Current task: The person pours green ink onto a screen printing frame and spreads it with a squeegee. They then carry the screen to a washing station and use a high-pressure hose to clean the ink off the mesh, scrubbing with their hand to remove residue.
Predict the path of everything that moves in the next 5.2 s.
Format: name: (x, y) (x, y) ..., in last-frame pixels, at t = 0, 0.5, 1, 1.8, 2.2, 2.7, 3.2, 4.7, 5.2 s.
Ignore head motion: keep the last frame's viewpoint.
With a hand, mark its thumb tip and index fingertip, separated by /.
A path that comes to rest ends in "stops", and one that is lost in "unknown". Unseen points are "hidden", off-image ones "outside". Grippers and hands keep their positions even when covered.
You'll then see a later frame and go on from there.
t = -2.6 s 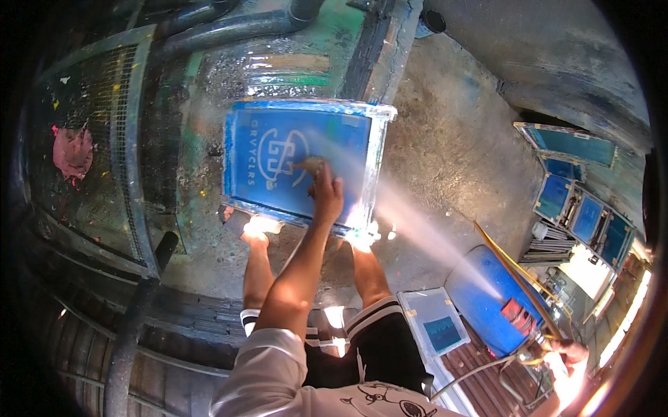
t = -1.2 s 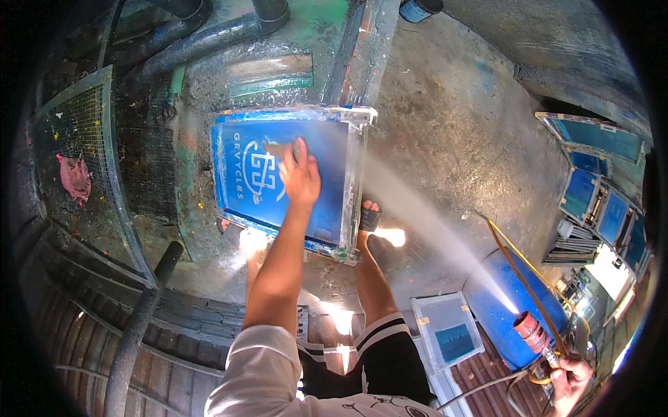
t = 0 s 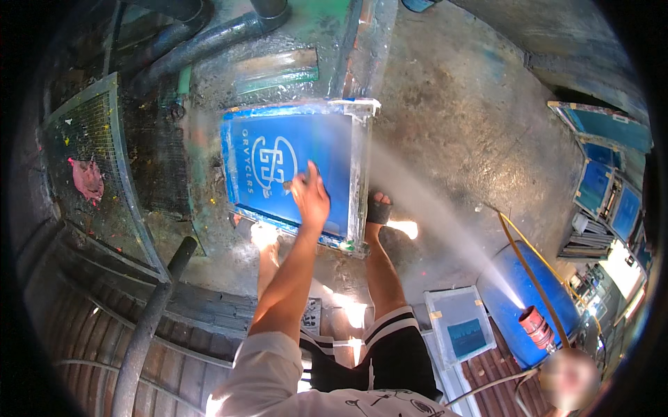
red spray nozzle with yellow hose: (540, 333) (539, 334) (534, 336) (538, 334) (540, 333) (545, 331) (540, 342) (555, 332) (554, 333)
brown scrubbing pad: (294, 183) (286, 177) (290, 208) (294, 203) (285, 190) (294, 197) (301, 204) (309, 167) (304, 142)
left hand: (316, 172)/(309, 155) (314, 173)/(307, 155) (316, 210)/(311, 195) (319, 195)/(308, 179) (315, 187)/(305, 173) (326, 198)/(314, 183) (329, 196)/(314, 180) (340, 171)/(334, 153) (343, 154)/(334, 137)
right hand: (558, 370)/(562, 361) (556, 372)/(561, 361) (553, 373)/(559, 361) (557, 371)/(561, 359) (559, 369)/(564, 357) (556, 372)/(562, 362) (558, 380)/(563, 372) (567, 377)/(573, 369) (565, 379)/(570, 369)

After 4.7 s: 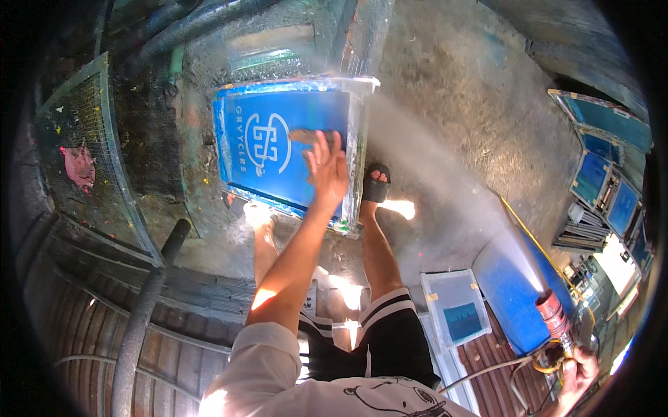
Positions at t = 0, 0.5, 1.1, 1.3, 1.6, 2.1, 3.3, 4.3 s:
blue screen printing frame with logo: (290, 150) (290, 150) (290, 150) (290, 150) (290, 150) (290, 150) (285, 152) (149, 168)
red spray nozzle with yellow hose: (555, 318) (553, 319) (517, 324) (516, 317) (488, 316) (454, 325) (496, 263) (394, 318)
brown scrubbing pad: (305, 137) (300, 110) (260, 195) (229, 210) (114, 268) (67, 248) (92, 258) hidden
left hand: (335, 147)/(329, 129) (339, 129)/(330, 113) (290, 190)/(282, 173) (255, 189)/(248, 177) (159, 220)/(147, 209) (122, 216)/(113, 210) (351, 214)/(333, 204) (126, 247)/(121, 255)
right hand: (568, 364)/(573, 356) (565, 367)/(569, 356) (545, 360)/(552, 348) (536, 359)/(542, 346) (515, 368)/(521, 353) (496, 377)/(503, 364) (543, 312)/(547, 298) (440, 356)/(447, 348)

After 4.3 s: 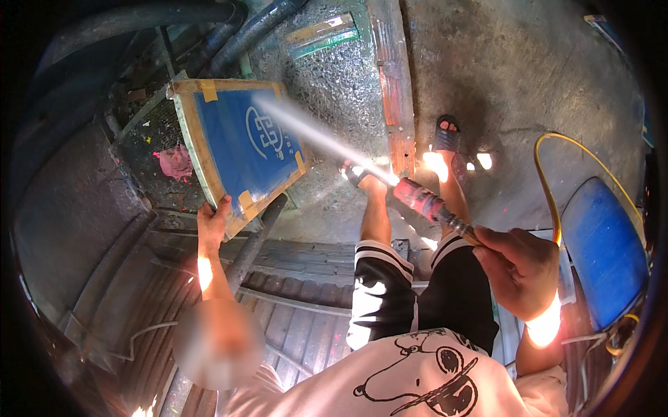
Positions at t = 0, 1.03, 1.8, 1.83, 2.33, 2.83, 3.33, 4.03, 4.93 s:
blue screen printing frame with logo: (244, 144) (241, 145) (238, 140) (234, 136) hidden hidden outside outside outside
red spray nozzle with yellow hose: (426, 203) (368, 164) (414, 219) (421, 221) (449, 150) (482, 78) (469, 68) (506, 66) (580, 106)
left hand: (228, 196)/(223, 207) (218, 193)/(215, 198) (211, 204)/(208, 205) (204, 210)/(202, 208) unknown
right hand: (480, 256)/(479, 238) (406, 190)/(405, 180) (441, 246)/(443, 240) (447, 246)/(450, 241) (479, 178)/(471, 177) (511, 106)/(487, 95) (499, 97)/(481, 87) (561, 100)/(551, 88) (628, 135)/(628, 124)

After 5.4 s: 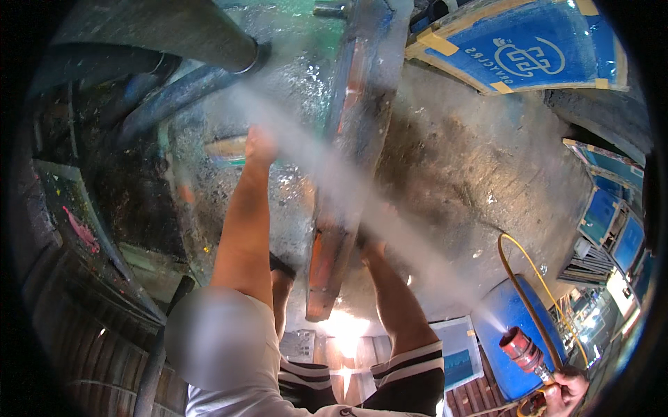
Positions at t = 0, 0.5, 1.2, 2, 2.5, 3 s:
red spray nozzle with yellow hose: (525, 353) outside outside outside outside (300, 410)
wooden squeegee with green blade: (242, 151) (190, 192) (176, 258) (206, 290) (213, 307) (213, 326)
left hand: (275, 139)/(274, 128) (207, 198)/(196, 191) (184, 270)/(183, 263) (198, 296)/(204, 283) (203, 315)/(212, 304) (203, 338)/(213, 329)
right hand: (552, 380)/(558, 369) outside outside outside outside outside

